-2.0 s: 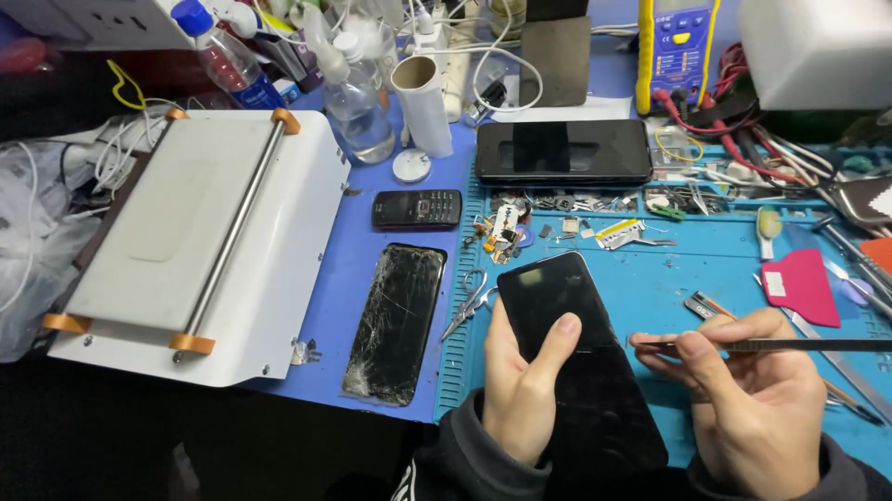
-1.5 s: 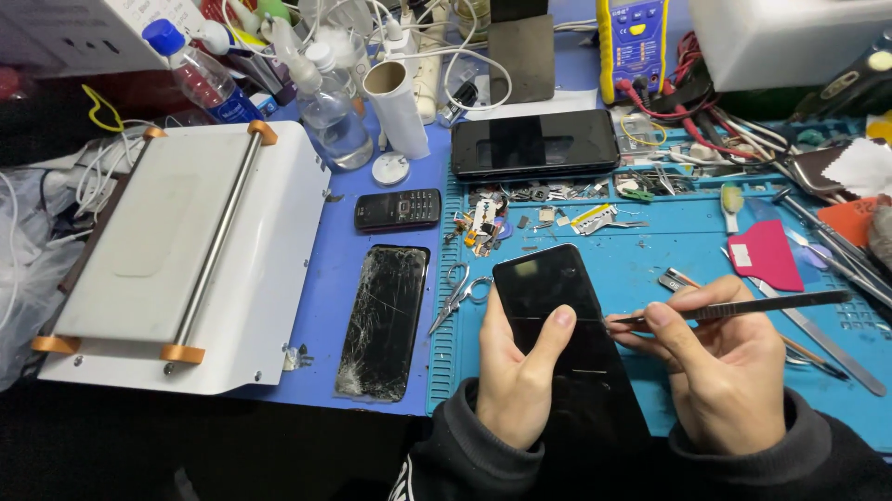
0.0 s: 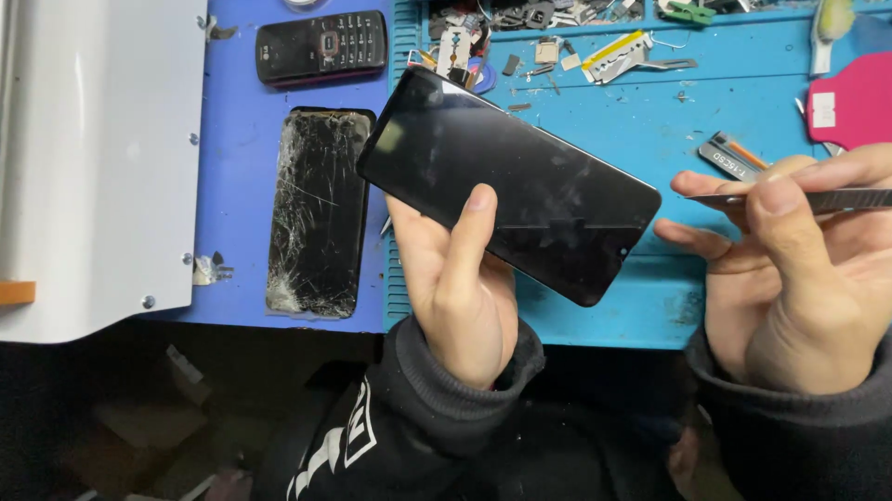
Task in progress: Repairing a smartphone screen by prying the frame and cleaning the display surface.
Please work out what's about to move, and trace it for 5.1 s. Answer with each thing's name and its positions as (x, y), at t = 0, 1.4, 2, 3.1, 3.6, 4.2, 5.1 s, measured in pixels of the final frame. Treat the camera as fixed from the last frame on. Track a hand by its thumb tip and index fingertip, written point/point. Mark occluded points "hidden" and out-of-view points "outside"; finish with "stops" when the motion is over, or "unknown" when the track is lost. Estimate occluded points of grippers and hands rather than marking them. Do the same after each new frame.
black smartphone with intact screen: (510, 186) (462, 199) (502, 218) (646, 317) (567, 243) (575, 248) (565, 252)
metal scalpel: (815, 200) (628, 229) (640, 224) hidden hidden outside outside
left hand: (486, 198)/(422, 117) (483, 246)/(405, 138) (515, 229)/(442, 115) (665, 344)/(686, 214) (559, 229)/(552, 120) (569, 232)/(553, 125) (562, 236)/(547, 127)
right hand: (772, 193)/(806, 187) (738, 211)/(698, 214) (733, 217)/(721, 231) (769, 181)/(777, 195) outside/(844, 159) outside outside

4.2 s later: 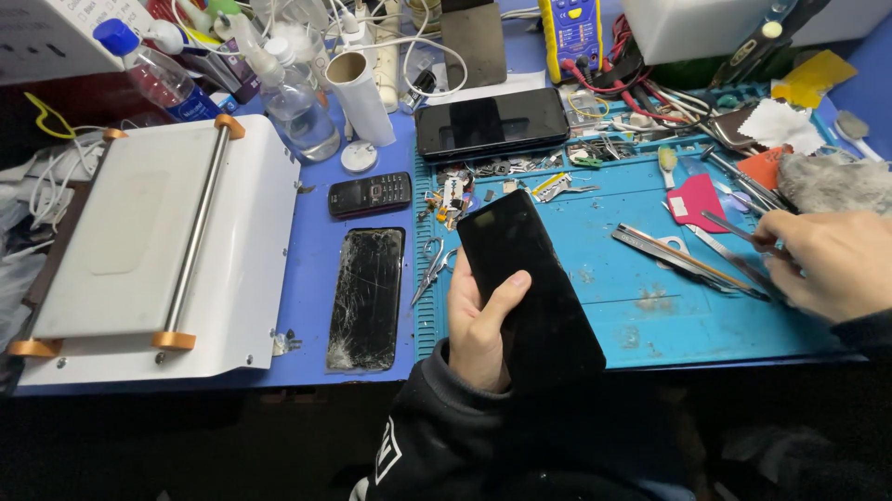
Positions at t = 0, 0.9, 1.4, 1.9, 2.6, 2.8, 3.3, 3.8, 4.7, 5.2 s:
black smartphone with intact screen: (532, 289) (527, 293) (509, 276) (499, 276) (495, 277) (493, 282) (494, 284) (541, 279) (564, 298) (574, 301)
metal scalpel: (760, 242) (767, 273) (767, 273) (767, 273) (767, 273) (767, 273) (767, 273) (767, 273) hidden hidden
gray cleaning cloth: (836, 184) (814, 198) (763, 228) (666, 284) (615, 253) (549, 274) hidden hidden (658, 185) (680, 152)
left hand: (525, 278)/(508, 226) (521, 280)/(505, 228) (495, 268)/(485, 223) (485, 269)/(478, 226) (481, 267)/(458, 216) (480, 269)/(459, 219) (478, 273)/(462, 224) (544, 273)/(526, 226) (572, 292)/(568, 240) (581, 301)/(574, 242)
right hand: (768, 268)/(758, 244) (810, 196)/(850, 159) unknown

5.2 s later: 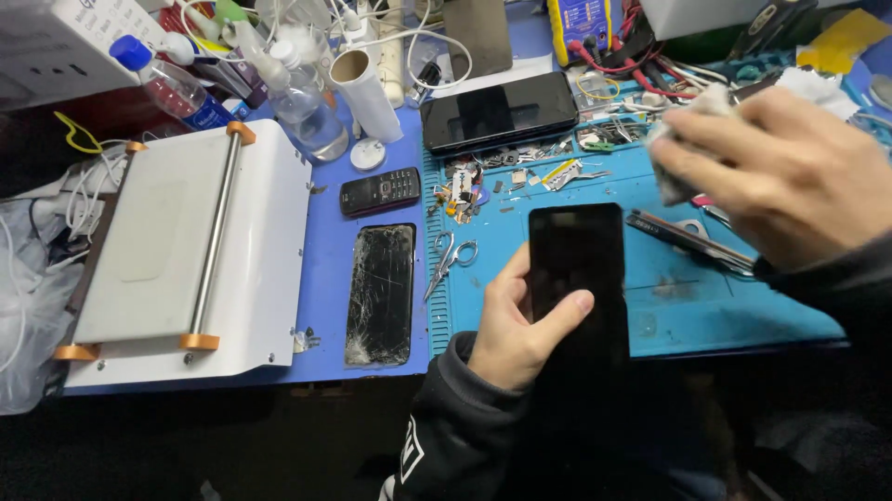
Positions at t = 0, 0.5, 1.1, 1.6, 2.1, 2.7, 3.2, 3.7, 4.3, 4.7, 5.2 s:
black smartphone with intact screen: (580, 299) (567, 285) (574, 293) (574, 290) (577, 289) (576, 291) (622, 284) (602, 292) (597, 307) (601, 317) (601, 323)
gray cleaning cloth: (686, 143) (781, 193) (788, 211) stops
black tweezers with orange stick: (693, 244) (693, 244) (693, 244) (693, 244) (693, 244) (693, 244) (693, 244) (693, 244) (685, 252) (711, 249) (696, 245)
left hand: (587, 300)/(579, 239) (565, 272)/(553, 222) (576, 278)/(566, 215) (572, 265)/(562, 211) (575, 269)/(563, 216) (576, 273)/(565, 226) (595, 302)/(590, 238) (527, 299)/(511, 263) (591, 358)/(561, 268) (593, 367)/(565, 276) (590, 374)/(553, 262)
right hand: (718, 176)/(664, 138) (812, 215)/(801, 183) (635, 252)/(604, 227) (634, 252)/(602, 226) (629, 245)/(607, 229) (621, 233)/(630, 228) (693, 225)/(687, 191) (673, 306)/(671, 253) (694, 278)/(692, 236) (715, 266)/(729, 245) (745, 261)/(750, 239)

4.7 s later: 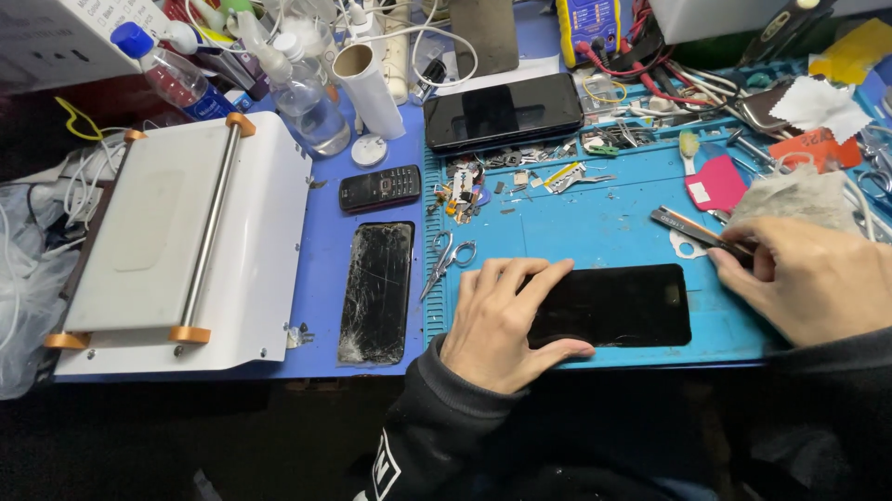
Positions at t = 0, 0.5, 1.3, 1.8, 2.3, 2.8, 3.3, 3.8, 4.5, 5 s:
gray cleaning cloth: (794, 203) (794, 203) (794, 203) (794, 203) (771, 308) (632, 354) (594, 387) (442, 425) (383, 387) (369, 387)
clear spray bottle: (308, 103) (308, 103) (308, 103) (308, 103) (308, 103) (308, 103) (308, 103) (308, 103) (305, 65) (497, 438)
left hand: (590, 354)/(565, 263) (587, 360)/(553, 249) (579, 364)/(536, 247) (557, 314)/(539, 255) (578, 325)/(552, 254) (586, 332)/(596, 320) (576, 395)/(558, 374) (426, 405)/(434, 393) (333, 393)/(387, 369) (315, 397)/(378, 368)
right hand: (715, 258)/(730, 237) (745, 253)/(751, 232) (742, 295)/(742, 273) (843, 214)/(830, 202) (815, 299)/(813, 264) (661, 353)/(653, 293) (634, 405)/(634, 383) (340, 153)/(325, 82) (303, 44)/(332, 41) (426, 458)/(448, 425)

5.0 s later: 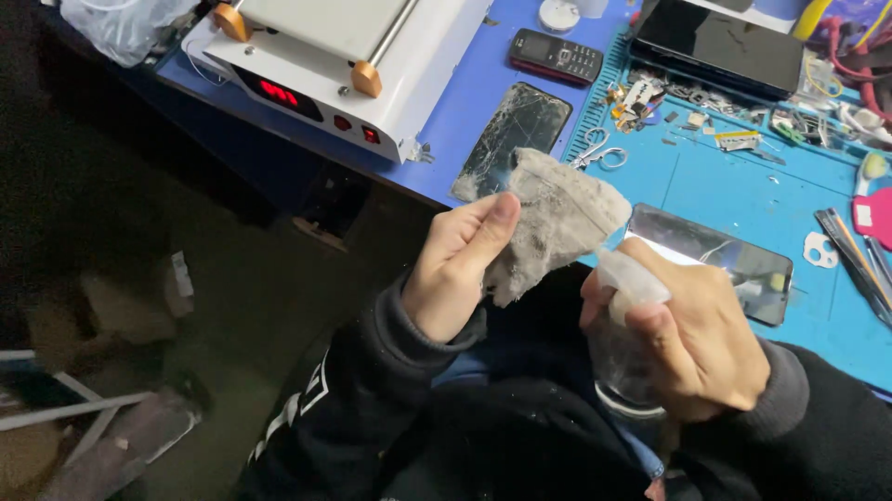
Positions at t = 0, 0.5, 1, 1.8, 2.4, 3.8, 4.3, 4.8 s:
gray cleaning cloth: (555, 223) (537, 264) (501, 255) (638, 333) (704, 362) (886, 275) (779, 290) (764, 301)
clear spray bottle: (630, 334) (699, 107) outside outside stops
left hand: (509, 201)/(558, 213) (502, 232)/(542, 234) (460, 216)/(503, 216) (645, 280)/(634, 290) (736, 263)/(728, 264) (759, 293)/(795, 233) (761, 301)/(785, 203) (763, 299)/(791, 203)
right hand: (648, 300)/(597, 299) (765, 15)/(718, 17) outside (647, 306)/(643, 274) (700, 371)/(704, 337) (853, 313)/outside (806, 345)/(785, 281) (806, 349)/(778, 273)

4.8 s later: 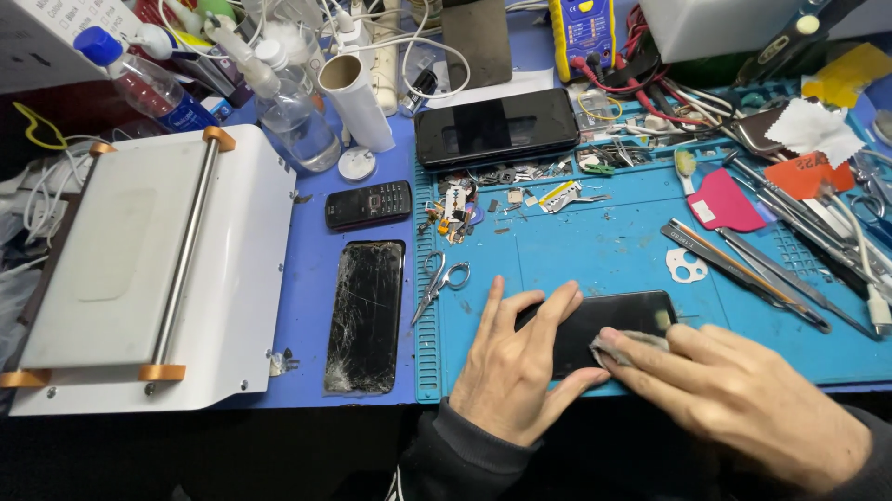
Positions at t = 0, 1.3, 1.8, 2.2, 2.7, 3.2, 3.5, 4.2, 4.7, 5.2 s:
gray cleaning cloth: (627, 345) (636, 369) (627, 328) (628, 353) (608, 359) (566, 359) (596, 311) (550, 319) (526, 329) (537, 315)
left hand: (602, 376)/(569, 284) (594, 385)/(558, 294) (593, 387)/(557, 297) (596, 391)/(556, 296) (586, 394)/(549, 293) (536, 391)/(487, 307) (547, 407)/(485, 318) (544, 405)/(474, 316) (541, 407)/(470, 309) (538, 416)/(466, 309)
right hand: (680, 380)/(616, 324) (691, 392)/(625, 347) (685, 387)/(614, 332) (696, 386)/(625, 339) (669, 397)/(597, 352) (622, 395)/(561, 354) (626, 361)/(573, 321) (590, 353)/(536, 318) (552, 371)/(507, 339) (576, 344)/(524, 322)

